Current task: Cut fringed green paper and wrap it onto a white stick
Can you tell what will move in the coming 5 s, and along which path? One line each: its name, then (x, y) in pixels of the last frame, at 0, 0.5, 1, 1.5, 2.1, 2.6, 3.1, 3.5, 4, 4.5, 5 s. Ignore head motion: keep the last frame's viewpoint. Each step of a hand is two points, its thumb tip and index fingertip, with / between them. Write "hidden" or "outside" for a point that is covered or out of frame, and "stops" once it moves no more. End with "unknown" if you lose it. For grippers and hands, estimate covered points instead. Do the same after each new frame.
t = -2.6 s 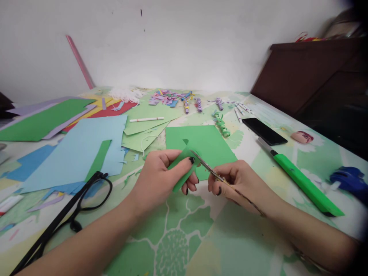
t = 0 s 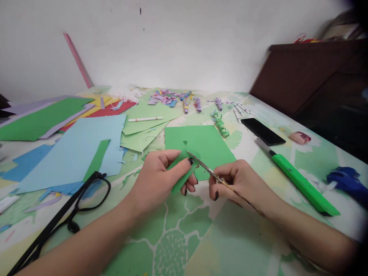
right hand: (207, 193)/(217, 198) (204, 194)/(217, 197) (202, 191)/(215, 195) (205, 190)/(212, 195) (205, 190)/(209, 195) (201, 191)/(211, 197) (198, 193)/(211, 196) (200, 192)/(210, 196) (203, 190)/(209, 196) (198, 192)/(212, 196) (198, 194)/(214, 197)

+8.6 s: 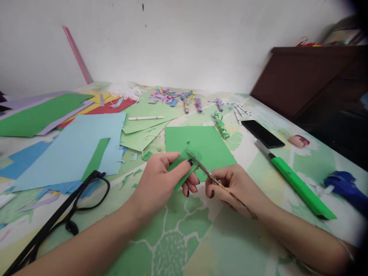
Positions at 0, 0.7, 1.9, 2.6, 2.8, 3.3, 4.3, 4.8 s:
left hand: (194, 164)/(197, 181) (193, 162)/(196, 179) (195, 163)/(196, 179) (195, 162)/(196, 178) (196, 163)/(196, 180) (195, 162)/(196, 179) (194, 161)/(195, 174) (194, 162)/(195, 176)
right hand: (198, 196)/(210, 198) (203, 192)/(206, 198) (199, 193)/(211, 199) (202, 190)/(211, 200) (201, 189)/(211, 199) (199, 197)/(210, 198) (202, 190)/(212, 197) (198, 193)/(211, 198)

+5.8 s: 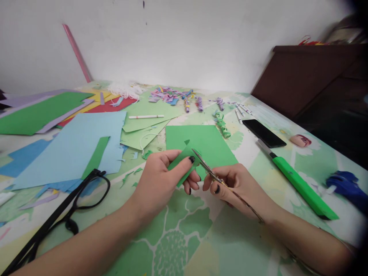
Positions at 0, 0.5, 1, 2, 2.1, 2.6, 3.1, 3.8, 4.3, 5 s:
right hand: (203, 192)/(210, 197) (201, 189)/(212, 197) (198, 194)/(210, 197) (199, 193)/(211, 198) (198, 194)/(211, 197) (203, 190)/(209, 197) (203, 189)/(212, 197) (198, 194)/(212, 198) (199, 195)/(211, 198) (201, 193)/(218, 197)

